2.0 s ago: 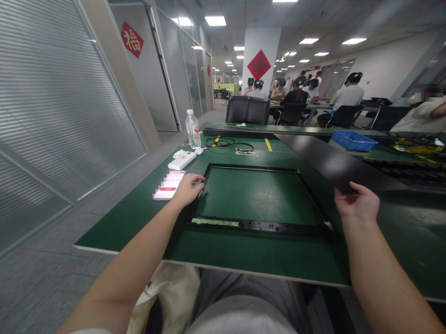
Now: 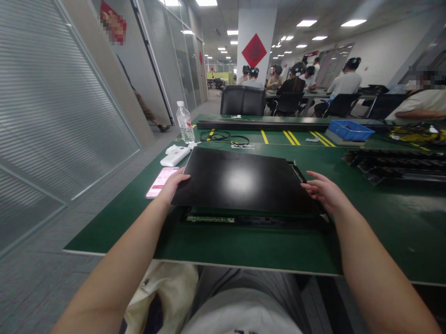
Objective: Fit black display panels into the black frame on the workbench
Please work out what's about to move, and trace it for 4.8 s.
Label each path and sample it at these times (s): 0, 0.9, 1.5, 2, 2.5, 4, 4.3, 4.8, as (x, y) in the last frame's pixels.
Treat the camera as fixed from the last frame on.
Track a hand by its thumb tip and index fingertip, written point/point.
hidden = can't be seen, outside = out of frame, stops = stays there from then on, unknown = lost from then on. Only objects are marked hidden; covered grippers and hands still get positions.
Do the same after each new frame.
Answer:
black display panel: (241, 179) (247, 182) (246, 184) (245, 182) (247, 183) stops
left hand: (190, 177)/(197, 168) (202, 182)/(201, 172) (200, 183)/(196, 175) (195, 184)/(197, 170) (202, 185)/(203, 172) (205, 186)/(204, 174) stops
right hand: (306, 184)/(305, 174) (309, 185)/(308, 180) (308, 186)/(306, 180) (306, 186)/(304, 181) (308, 186)/(306, 181) (308, 187)/(306, 184) (308, 187)/(305, 186) (309, 188)/(305, 189)

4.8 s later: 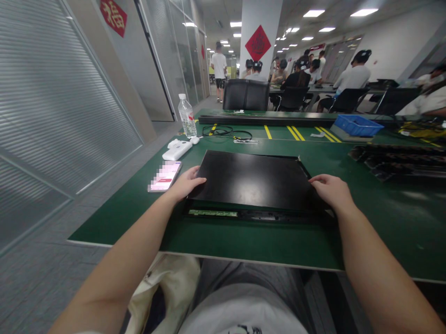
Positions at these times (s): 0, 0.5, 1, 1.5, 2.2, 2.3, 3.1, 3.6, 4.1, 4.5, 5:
left hand: (209, 180)/(208, 169) (210, 178)/(208, 169) (205, 172)/(203, 168) (205, 174)/(203, 169) (206, 175)/(204, 168) (206, 175)/(204, 168) (204, 177)/(205, 167) stops

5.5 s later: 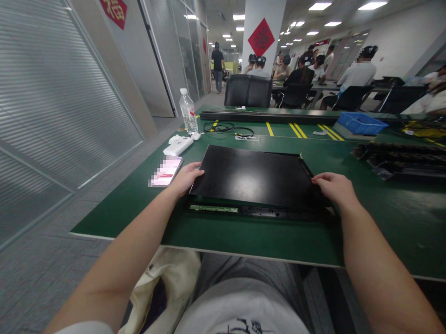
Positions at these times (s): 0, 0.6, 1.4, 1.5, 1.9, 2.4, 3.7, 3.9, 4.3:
left hand: (205, 173)/(207, 164) (206, 171)/(203, 164) (208, 176)/(206, 171) stops

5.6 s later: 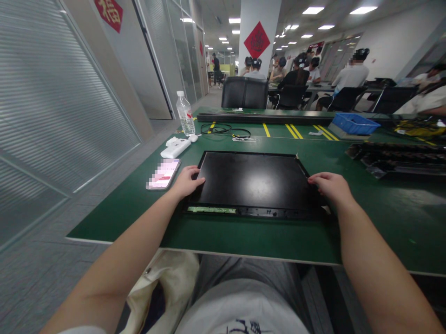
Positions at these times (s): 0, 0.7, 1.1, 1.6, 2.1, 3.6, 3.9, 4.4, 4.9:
left hand: (204, 179)/(202, 173) (205, 179)/(202, 174) (205, 179)/(202, 174) (204, 180)/(202, 174) (203, 179)/(203, 174) (209, 181)/(208, 171) (209, 182)/(210, 174) (211, 188)/(212, 176) (209, 205)/(219, 188)
right hand: (311, 182)/(309, 181) (311, 181)/(309, 182) (312, 182)/(310, 181) (313, 181)/(310, 180) (313, 182)/(310, 180) (312, 180)/(308, 180) (310, 181)/(305, 178) (305, 182)/(302, 180) (303, 184)/(299, 180)

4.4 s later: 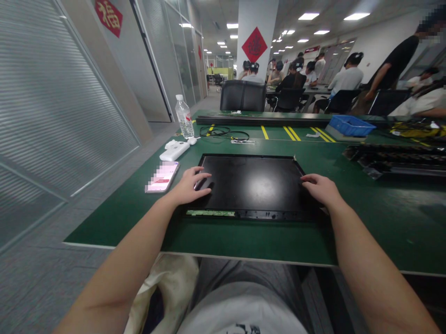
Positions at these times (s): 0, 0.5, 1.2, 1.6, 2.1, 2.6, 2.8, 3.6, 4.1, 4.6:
left hand: (210, 191)/(211, 178) (208, 208)/(217, 190) (203, 207)/(216, 185) (203, 207)/(216, 185) (205, 183)/(206, 174) (197, 182)/(197, 177) (197, 182)/(199, 178) (200, 173)/(194, 164) (204, 168)/(202, 162) (203, 171)/(204, 162)

